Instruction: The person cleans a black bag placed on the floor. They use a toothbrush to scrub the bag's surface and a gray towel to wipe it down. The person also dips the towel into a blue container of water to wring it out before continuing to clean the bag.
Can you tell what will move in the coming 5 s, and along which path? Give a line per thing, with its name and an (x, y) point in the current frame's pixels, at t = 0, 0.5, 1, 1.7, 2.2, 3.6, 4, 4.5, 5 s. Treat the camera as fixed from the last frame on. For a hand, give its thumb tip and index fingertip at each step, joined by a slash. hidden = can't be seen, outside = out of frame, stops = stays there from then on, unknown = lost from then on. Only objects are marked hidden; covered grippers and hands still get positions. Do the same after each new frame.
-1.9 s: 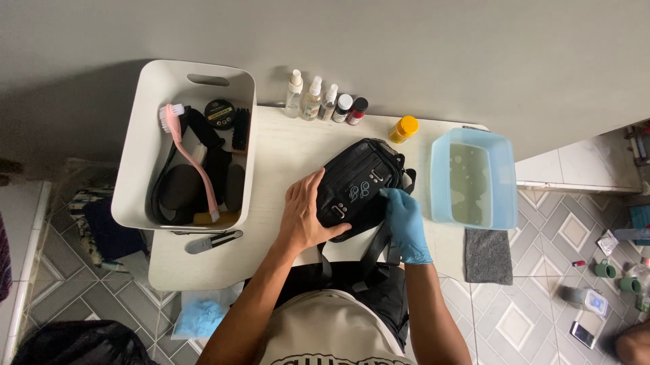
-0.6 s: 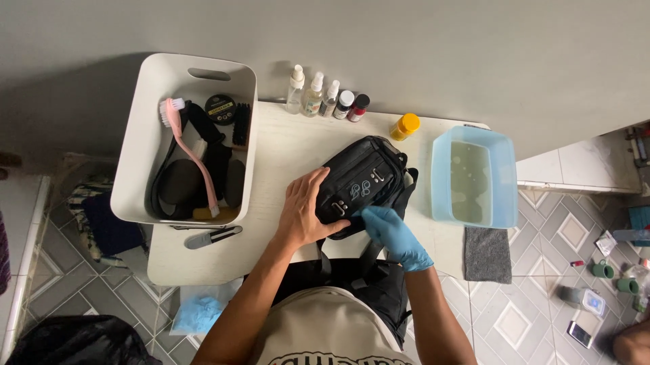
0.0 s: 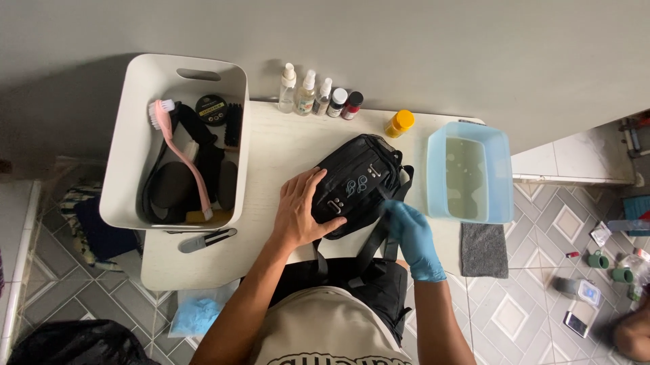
small toothbrush: hidden hidden hidden hidden hidden (385, 186) (351, 209) hidden hidden
left hand: (345, 220)/(326, 167) (347, 222)/(326, 170) (350, 221)/(345, 199) (328, 195)/(322, 193) (330, 199)/(325, 197) (350, 216)/(338, 186) (348, 211)/(340, 189) (344, 207)/(340, 189) (346, 211)/(335, 184)
right hand: (390, 211)/(377, 215) (387, 214)/(374, 220) (370, 223)/(366, 207) (369, 220)/(362, 205) (373, 210)/(368, 195) (381, 204)/(379, 190) (368, 214)/(364, 198) (380, 199)/(377, 187) (373, 208)/(366, 204)

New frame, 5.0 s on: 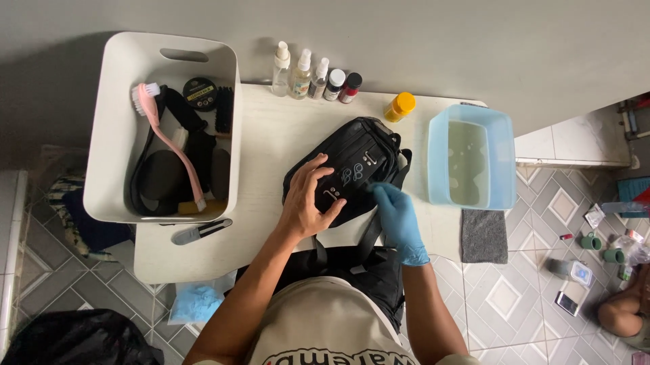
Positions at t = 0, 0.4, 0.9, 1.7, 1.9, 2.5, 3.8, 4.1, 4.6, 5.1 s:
black bag with buckles: (349, 169) (355, 167) (353, 167) (364, 172) (363, 171) (363, 172) (357, 172) stops
small toothbrush: hidden hidden hidden hidden hidden (358, 209) (349, 220) hidden hidden hidden
left hand: (344, 200)/(333, 172) (346, 195)/(308, 153) (347, 195)/(305, 150) (351, 214)/(332, 161) (350, 211)/(331, 160) (348, 207)/(328, 158) (342, 201)/(336, 185) (346, 205)/(340, 182) (343, 200)/(336, 185) (337, 190)/(329, 186)
right hand: (372, 196)/(365, 193) (358, 199)/(354, 194) (353, 207)/(350, 202) (385, 187)/(379, 186) (383, 191)/(378, 188) (380, 211)/(371, 205) (369, 227)/(358, 223) (384, 208)/(374, 202) (381, 205)/(378, 191) (363, 195)/(363, 182)

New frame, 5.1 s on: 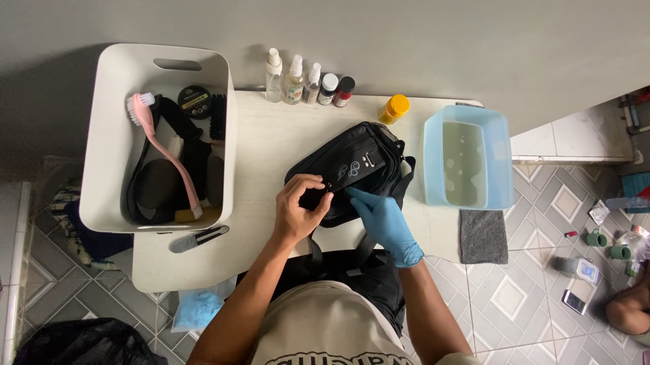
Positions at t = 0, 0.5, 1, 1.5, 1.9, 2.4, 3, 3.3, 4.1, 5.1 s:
small toothbrush: hidden hidden (368, 189) (346, 206) (357, 194) (343, 210) (346, 210) (344, 211) hidden (351, 183)
left hand: (331, 193)/(322, 190) (332, 195)/(323, 192) (334, 196)/(325, 193) (335, 197)/(326, 193) (336, 199)/(326, 195) (337, 200)/(327, 196) (338, 201)/(328, 197) (338, 201)/(329, 197) (338, 201)/(327, 197) (338, 207)/(316, 166)
right hand: (358, 198)/(357, 184) (363, 196)/(361, 184) (371, 198)/(369, 191) (363, 200)/(360, 196) (368, 203)/(363, 192) (362, 212)/(356, 196) (366, 213)/(358, 198) (364, 210)/(356, 196) (369, 201)/(361, 185) (370, 203)/(363, 188)

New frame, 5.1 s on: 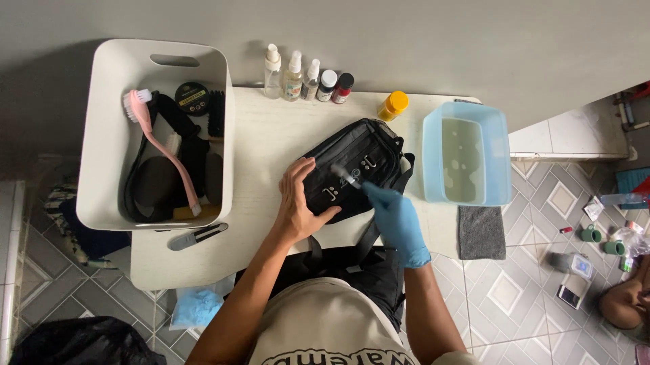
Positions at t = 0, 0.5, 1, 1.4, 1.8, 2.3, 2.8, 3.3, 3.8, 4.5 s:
black bag with buckles: (349, 171) (348, 168) (346, 169) (346, 170) (346, 171) (349, 173) (349, 172) (350, 171) (347, 174) (353, 186)
small toothbrush: (351, 179) (323, 191) (354, 164) (347, 166) (384, 149) (339, 201) (340, 204) (361, 198) (347, 209) (385, 185)
left hand: (339, 204)/(317, 162) (314, 189)/(293, 154) (310, 183)/(297, 154) (318, 184)/(306, 156) (315, 184)/(307, 157) (311, 185)/(307, 155) (308, 185)/(306, 153) (311, 187)/(307, 153) (309, 184)/(306, 154) (268, 179)/(300, 163)
right hand: (371, 200)/(363, 184) (352, 202)/(343, 186) (364, 188)/(361, 170) (368, 179)/(366, 163) (391, 176)/(387, 160) (363, 219)/(357, 206) (359, 229)/(355, 210) (370, 228)/(364, 211) (372, 230)/(367, 214) (391, 213)/(385, 197)

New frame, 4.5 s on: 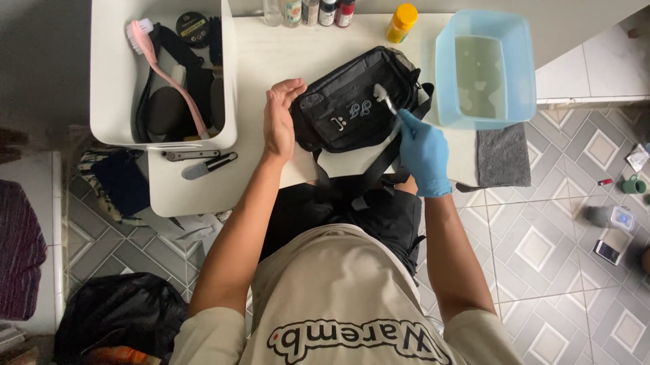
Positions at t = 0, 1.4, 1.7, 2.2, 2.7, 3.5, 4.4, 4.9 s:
small toothbrush: (390, 104) (363, 130) (386, 124) (386, 119) (380, 113) (364, 126) (367, 129) (391, 111)
left hand: (265, 92)/(298, 79) (299, 93)/(319, 90) (337, 77)/(337, 77) (337, 67)/(338, 64) (333, 69)/(335, 65) (336, 85)/(334, 65) (335, 87)/(336, 68) (332, 87)/(336, 72)
right hand: (397, 134)/(390, 119) (393, 151)/(386, 134) (403, 145)/(397, 130) (394, 146)/(386, 128) (389, 140)/(381, 121) (387, 145)/(382, 125) (381, 147)/(378, 129) (390, 141)/(385, 122)

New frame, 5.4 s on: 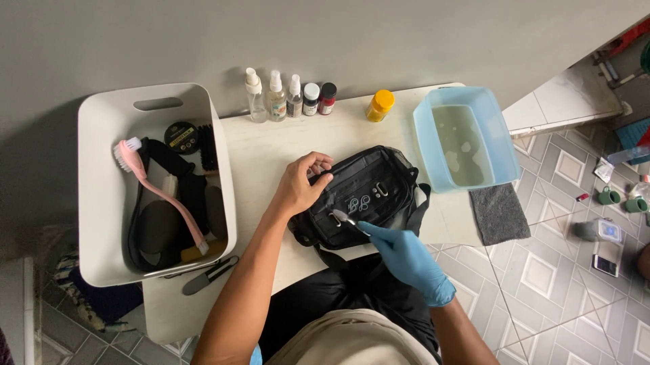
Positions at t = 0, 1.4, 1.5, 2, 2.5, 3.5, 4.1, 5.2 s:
small toothbrush: (351, 223) (381, 205) (345, 231) (343, 230) (351, 220) (369, 226) (366, 229) (381, 195)
right hand: (380, 238)/(366, 221) (393, 234)/(386, 214) (376, 245)/(365, 226) (367, 249)/(356, 229) (365, 245)/(352, 227) (397, 243)/(387, 221) (396, 246)/(387, 226) (390, 222)/(381, 202)

